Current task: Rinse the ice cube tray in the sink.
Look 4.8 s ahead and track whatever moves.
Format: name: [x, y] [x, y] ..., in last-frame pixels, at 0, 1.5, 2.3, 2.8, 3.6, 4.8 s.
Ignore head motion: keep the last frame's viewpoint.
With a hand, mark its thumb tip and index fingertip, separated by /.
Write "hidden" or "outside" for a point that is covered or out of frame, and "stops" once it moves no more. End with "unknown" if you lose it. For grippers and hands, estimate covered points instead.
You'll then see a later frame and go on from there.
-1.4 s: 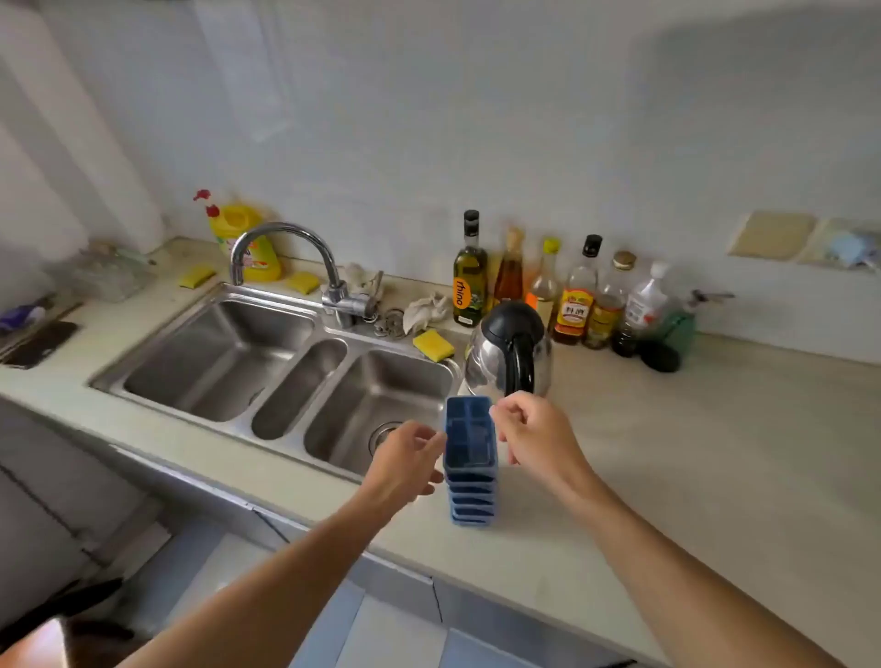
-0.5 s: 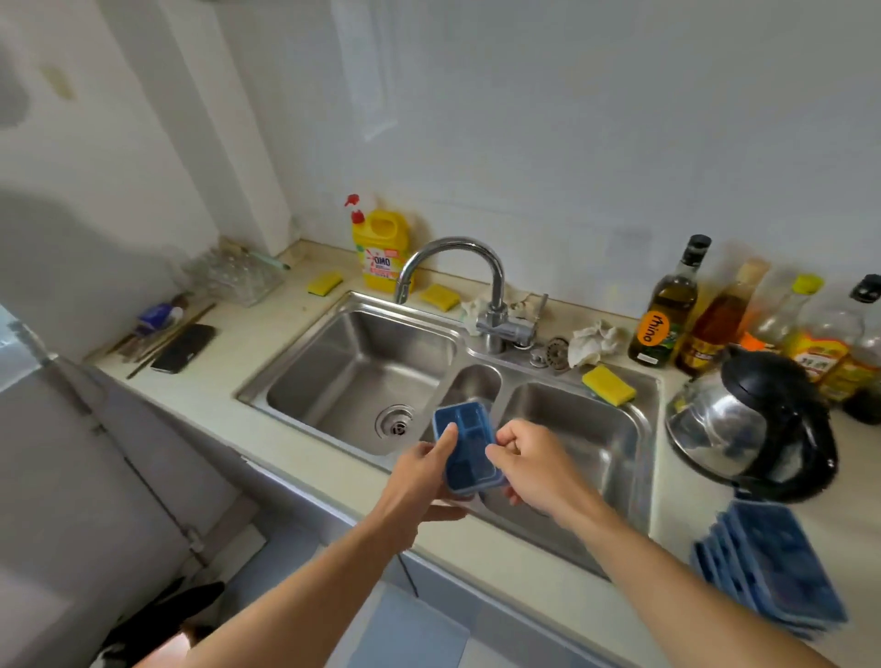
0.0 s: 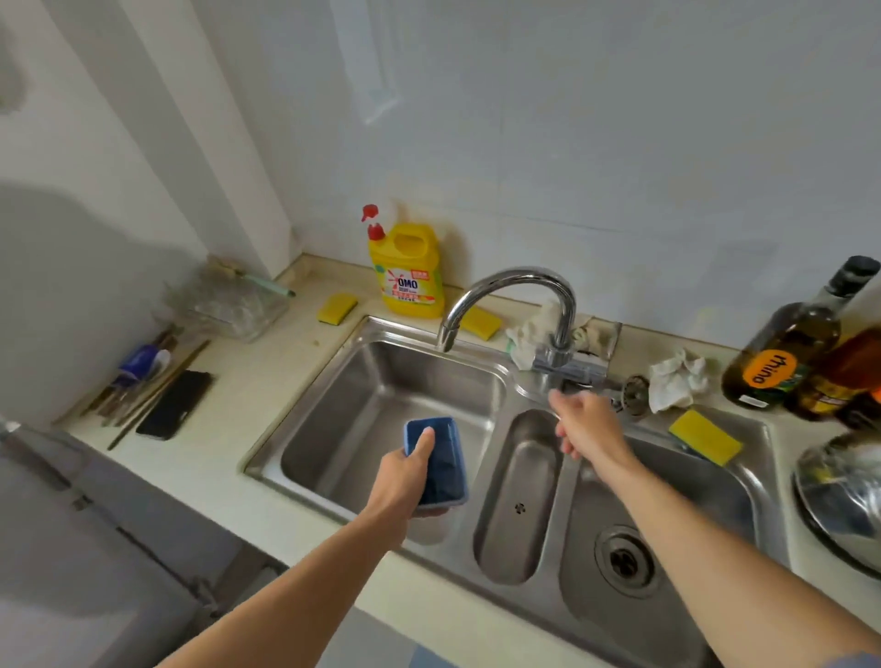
blue ice cube tray: [436, 464] [445, 380] [441, 389] [434, 386] [433, 381] [456, 385]
clear plastic tray lid: [436, 460] [446, 375] [445, 385] [446, 382] [445, 380] [524, 507]
left hand: [431, 431]/[438, 454] [436, 343]/[465, 378] [457, 356]/[456, 377] [451, 352]/[449, 371] [450, 348]/[450, 369] [466, 372]/[465, 377]
right hand: [552, 393]/[556, 419] [428, 383]/[451, 376] [438, 379]/[448, 376] [429, 378]/[443, 372] [429, 375]/[446, 370] [529, 543]/[544, 511]

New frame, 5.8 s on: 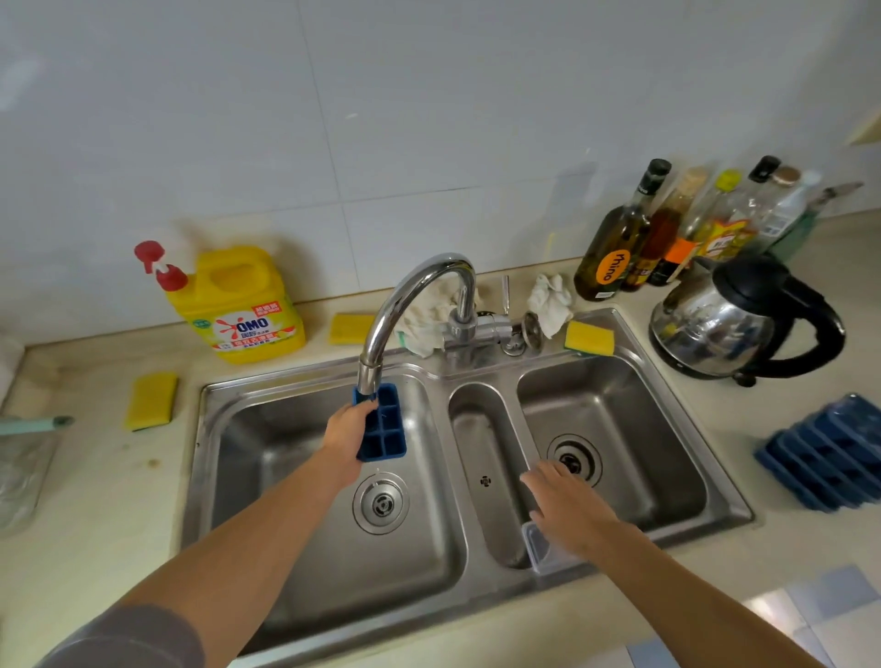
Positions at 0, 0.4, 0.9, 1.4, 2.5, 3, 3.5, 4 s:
blue ice cube tray: [380, 423] [379, 424] [384, 421] [370, 412] [363, 397] [374, 403] [368, 392] [381, 409]
left hand: [378, 404]/[378, 405] [369, 406]/[379, 402] [364, 434]/[378, 421] [345, 412]/[350, 408] [361, 414]/[354, 395] [369, 403]/[364, 381] [369, 421]/[381, 402] [361, 431]/[375, 413]
right hand: [528, 503]/[518, 471] [397, 424]/[408, 419] [401, 411]/[393, 403] [389, 417]/[382, 409] [376, 421]/[381, 410] [393, 416]/[386, 413] [388, 407]/[389, 396] [389, 411]/[382, 409]

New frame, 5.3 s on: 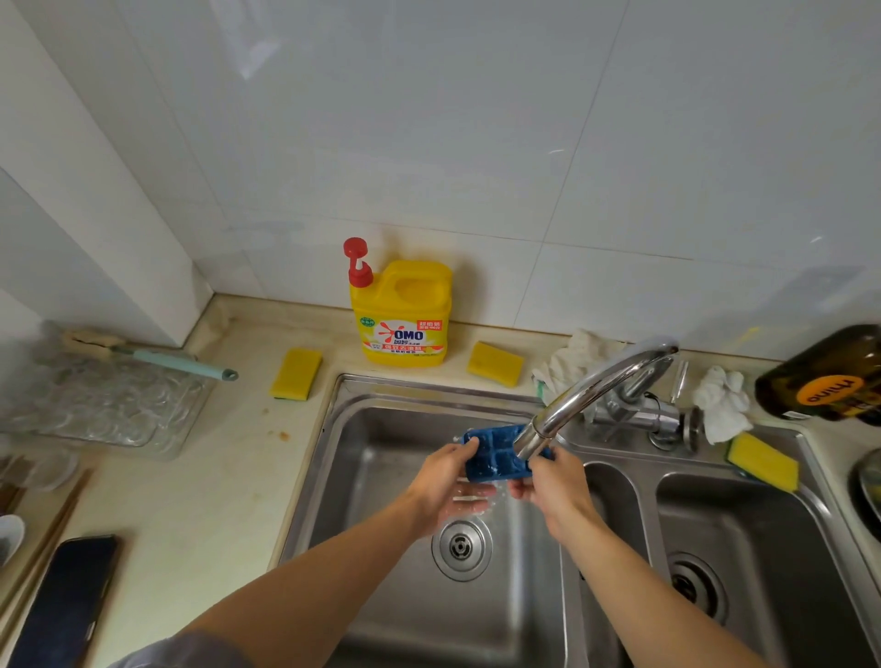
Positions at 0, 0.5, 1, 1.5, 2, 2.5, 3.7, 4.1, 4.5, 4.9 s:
blue ice cube tray: [501, 453] [486, 446] [492, 447] [507, 467] [501, 461] [497, 470] [524, 468] [498, 475] [488, 476] [521, 476]
left hand: [477, 441]/[486, 456] [471, 427]/[470, 432] [471, 463]/[483, 442] [474, 469]/[492, 455] [484, 457]/[486, 453] [479, 464]/[486, 438] [492, 474]/[507, 464] [469, 455]/[479, 456] [467, 470]/[482, 465] [475, 437]/[499, 457]
right hand: [526, 462]/[519, 455] [505, 446]/[496, 452] [517, 442]/[507, 446] [531, 470]/[524, 462] [531, 467]/[528, 465] [505, 472]/[506, 462] [545, 471]/[538, 446] [523, 475]/[513, 473] [534, 447]/[516, 460] [561, 460]/[542, 472]

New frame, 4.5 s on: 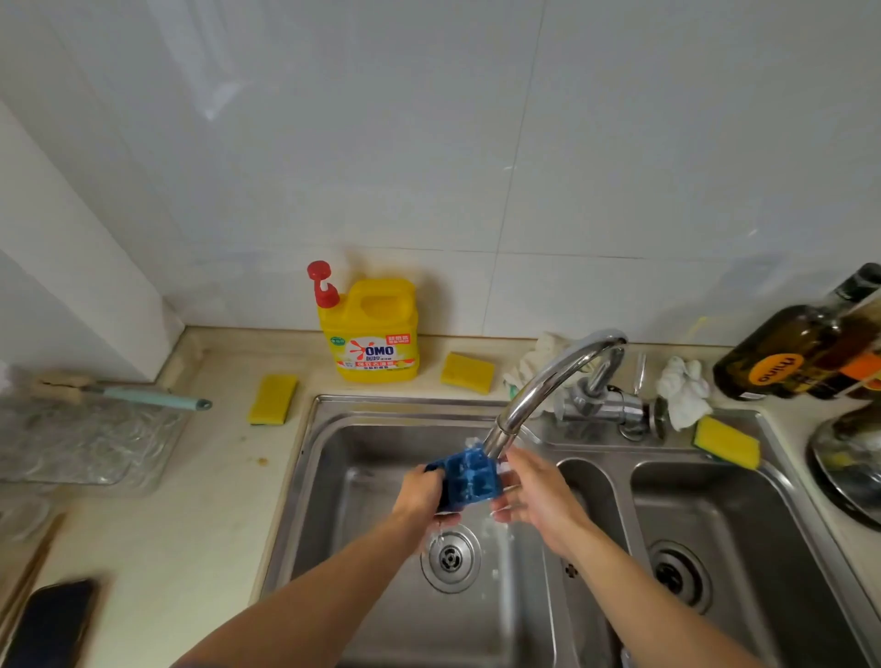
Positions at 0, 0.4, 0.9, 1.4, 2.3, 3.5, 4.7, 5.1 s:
blue ice cube tray: [464, 479] [497, 477] [512, 479] [506, 474] [508, 513] [832, 502] [871, 621] [824, 599]
left hand: [445, 476]/[459, 470] [449, 443]/[474, 461] [450, 433]/[486, 453] [470, 443]/[484, 455] [467, 496]/[468, 501] [592, 526]/[586, 546] [748, 588]/[743, 600] [708, 569]/[717, 569]
right hand: [504, 446]/[490, 461] [532, 456]/[516, 471] [535, 456]/[522, 472] [532, 447]/[516, 469] [518, 508]/[516, 510] [822, 537]/[850, 503] [855, 648]/[860, 604] [819, 624]/[829, 587]

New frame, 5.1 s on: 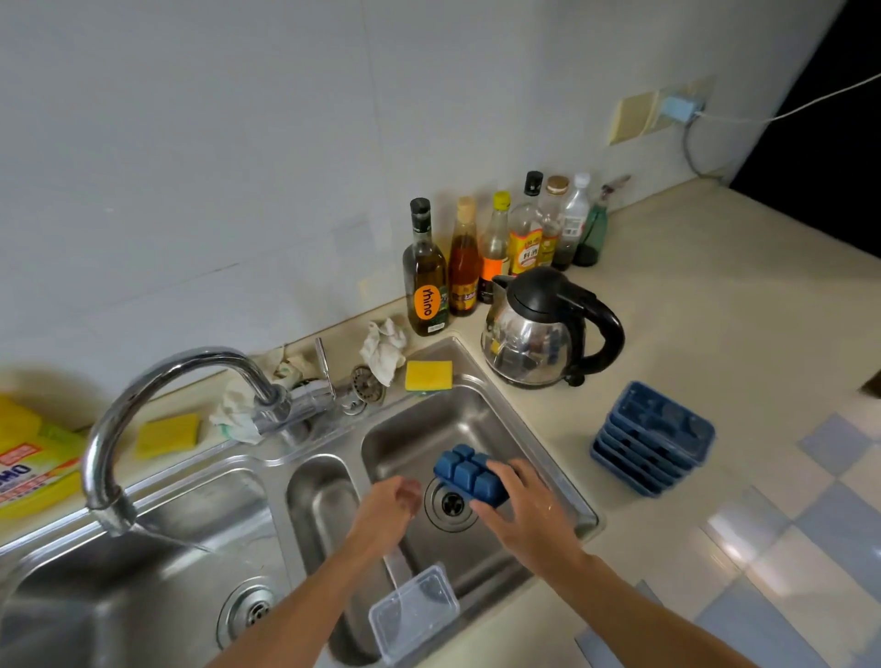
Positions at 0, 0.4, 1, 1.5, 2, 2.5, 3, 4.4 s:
blue ice cube tray: [471, 475] [489, 473] [561, 469] [627, 516] stops
blue ice cube tray: [663, 424] [663, 424] [663, 424] [651, 420] [564, 422] [310, 513] [189, 549] [183, 550]
clear plastic tray lid: [665, 420] [665, 420] [665, 420] [656, 416] [573, 419] [305, 512] [173, 547] [297, 512]
left hand: [410, 498]/[421, 493] [444, 478]/[453, 466] [520, 459]/[529, 455] [578, 495]/[592, 501] [511, 473]/[520, 489] [258, 510]/[328, 496] [148, 518]/[209, 523] [154, 519]/[178, 541]
right hand: [472, 497]/[486, 460] [494, 481]/[499, 479] [650, 428]/[627, 425] [657, 450]/[658, 405] [571, 454]/[566, 403] [294, 553]/[310, 501] [155, 564]/[178, 556] [302, 530]/[310, 503]

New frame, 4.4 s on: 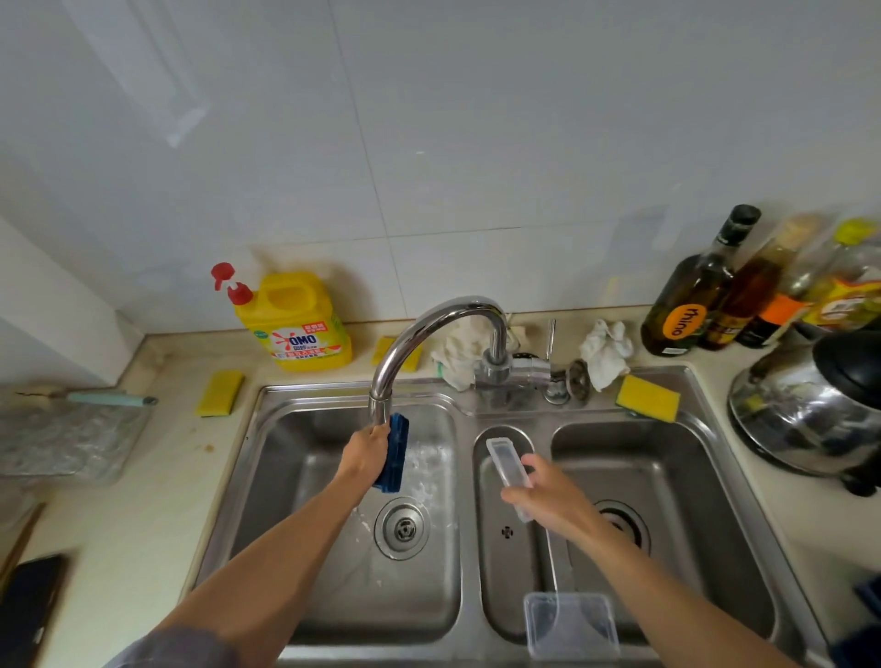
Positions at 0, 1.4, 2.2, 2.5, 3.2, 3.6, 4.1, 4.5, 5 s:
blue ice cube tray: [392, 453] [412, 449] [384, 462] [384, 450] [407, 446] [417, 450] [419, 434] [426, 435] [410, 439]
clear plastic tray lid: [511, 478] [516, 617] stops
left hand: [382, 419]/[390, 445] [400, 427]/[407, 436] [370, 421]/[400, 445] [369, 413]/[401, 433] [391, 451]/[408, 444] [400, 451]/[413, 447] [394, 442]/[410, 437] [385, 445]/[404, 441] [370, 426]/[393, 439]
right hand: [500, 493]/[510, 472] [595, 656]/[569, 571] [397, 486]/[420, 458] [394, 467]/[392, 461] [412, 437]/[408, 445] [426, 437]/[429, 435] [423, 454]/[426, 438] [435, 450]/[434, 438] [420, 451]/[417, 444]

